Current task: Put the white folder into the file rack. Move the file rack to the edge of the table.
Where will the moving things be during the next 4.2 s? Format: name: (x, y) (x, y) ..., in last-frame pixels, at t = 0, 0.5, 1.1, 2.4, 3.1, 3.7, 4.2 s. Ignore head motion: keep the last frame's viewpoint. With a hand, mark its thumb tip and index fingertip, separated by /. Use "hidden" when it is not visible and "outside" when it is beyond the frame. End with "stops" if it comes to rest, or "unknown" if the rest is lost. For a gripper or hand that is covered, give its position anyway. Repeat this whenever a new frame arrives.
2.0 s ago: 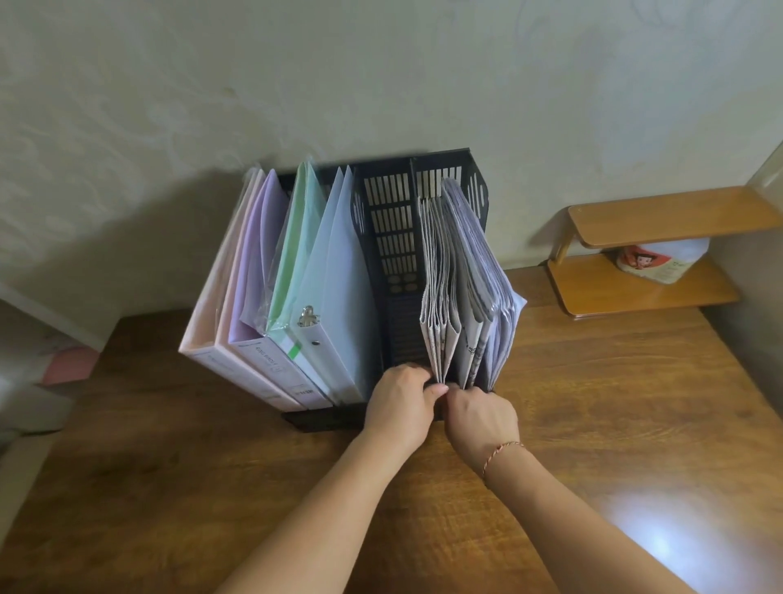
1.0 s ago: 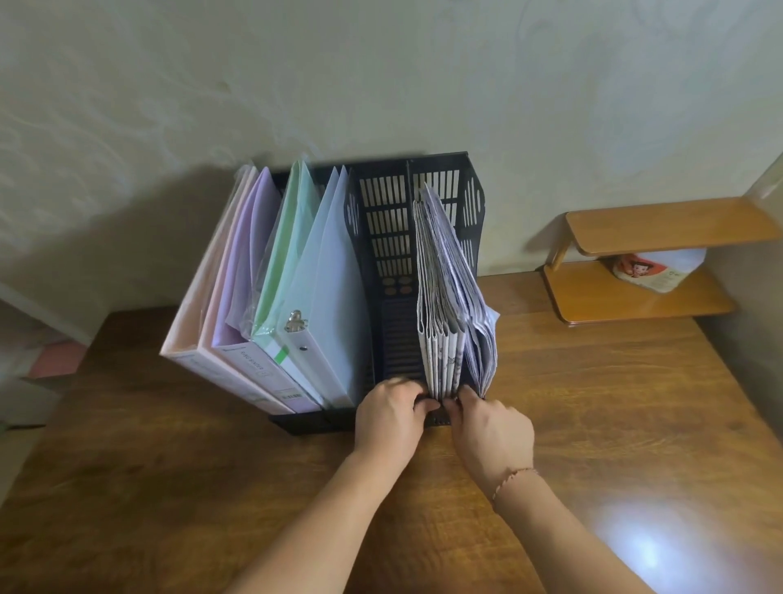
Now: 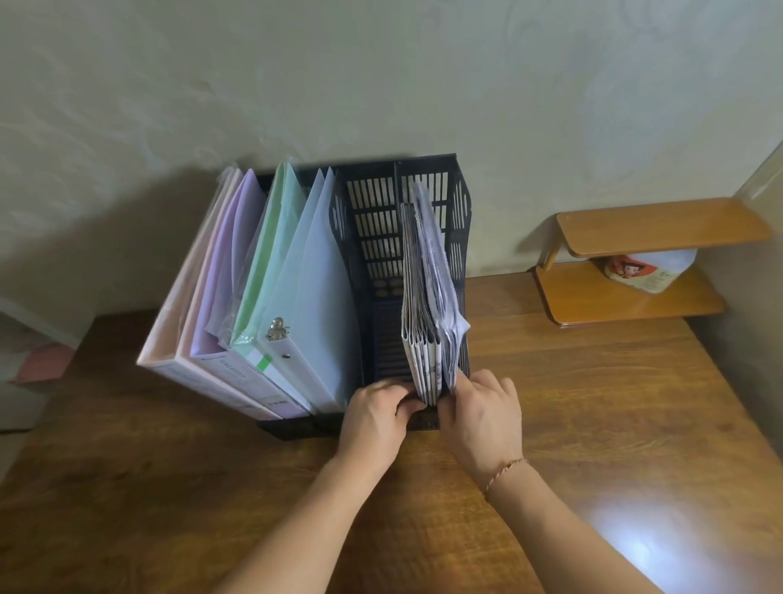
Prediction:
black plastic file rack with binders: (371, 306) (371, 306) (371, 306) (365, 302) (389, 300) (398, 284) (238, 326)
stack of folded white papers: (432, 304) (422, 301) (419, 301) (458, 301) (492, 290) (533, 253) (370, 258)
left hand: (422, 400)/(423, 386) (414, 392)/(419, 392) (421, 394)/(423, 392) (260, 399)/(274, 394) (299, 397)/(309, 387) (295, 407)/(303, 392) (123, 516)/(147, 483)
right hand: (454, 394)/(453, 397) (429, 416)/(440, 391) (432, 411)/(443, 390) (464, 386)/(455, 374) (494, 383)/(483, 363) (523, 377)/(501, 345) (405, 387)/(380, 365)

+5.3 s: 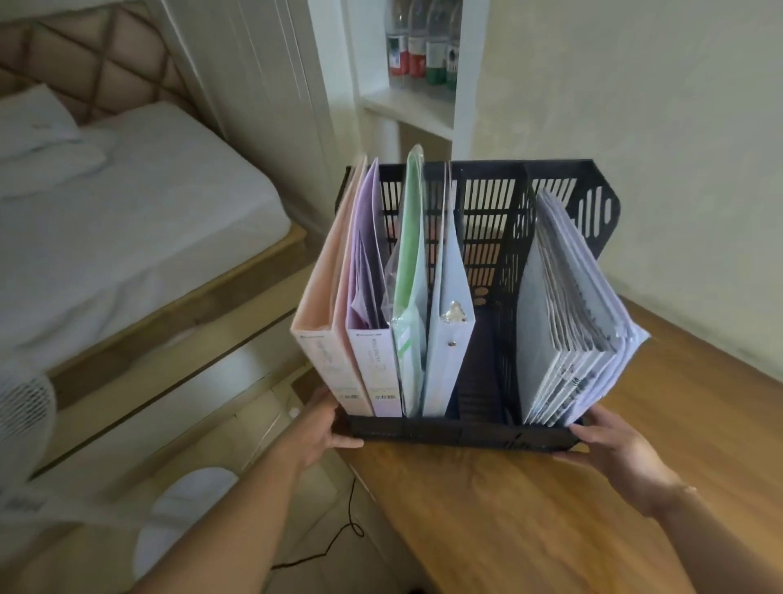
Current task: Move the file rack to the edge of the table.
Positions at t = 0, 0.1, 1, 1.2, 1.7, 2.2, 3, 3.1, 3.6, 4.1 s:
black plastic file rack with binders: (471, 309) (468, 307) (469, 304) (473, 291) (474, 263) (485, 253) (508, 249) (509, 251) (533, 235) (546, 228)
stack of folded white papers: (571, 316) (567, 315) (571, 317) (566, 307) (561, 289) (571, 287) (599, 288) (602, 292) (615, 277) (631, 262)
left hand: (362, 380)/(357, 374) (354, 381)/(357, 378) (392, 423)/(354, 409) (390, 402)/(356, 388) (384, 344)/(364, 339) (389, 321)/(377, 310) (402, 312)/(395, 295) (399, 313)/(395, 299) (424, 288)/(417, 281) (432, 287)/(430, 281)
right hand: (566, 428)/(551, 391) (567, 422)/(554, 389) (544, 445)/(582, 446) (539, 434)/(573, 434) (511, 401)/(547, 401) (502, 399)/(534, 394) (503, 382)/(539, 373) (504, 383)/(536, 390) (527, 361)/(546, 371) (537, 359)/(555, 367)

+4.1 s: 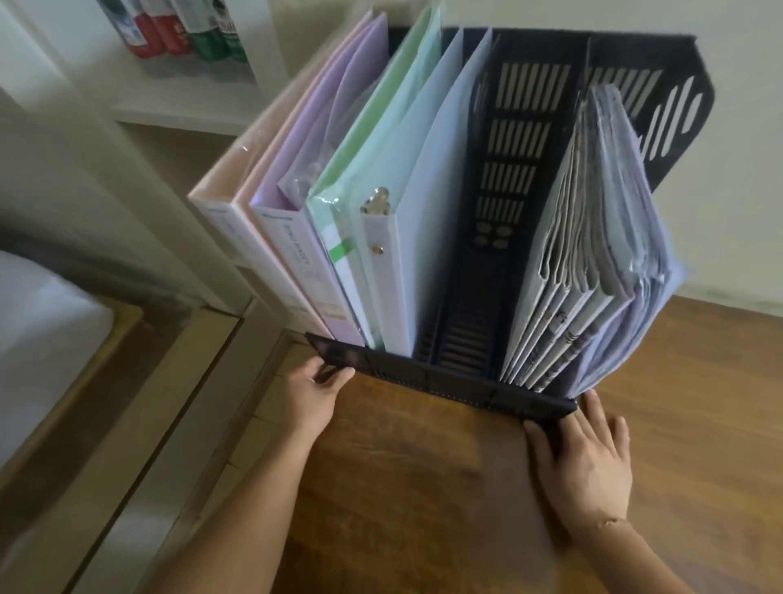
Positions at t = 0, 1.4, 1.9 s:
black plastic file rack with binders: (465, 233) (480, 237) (510, 239)
stack of folded white papers: (593, 251) (627, 253) (608, 290)
left hand: (350, 371)/(343, 363) (356, 369)/(336, 359) (368, 375)/(330, 361)
right hand: (533, 424)/(548, 410) (555, 426)/(565, 445) (547, 432)/(569, 425)

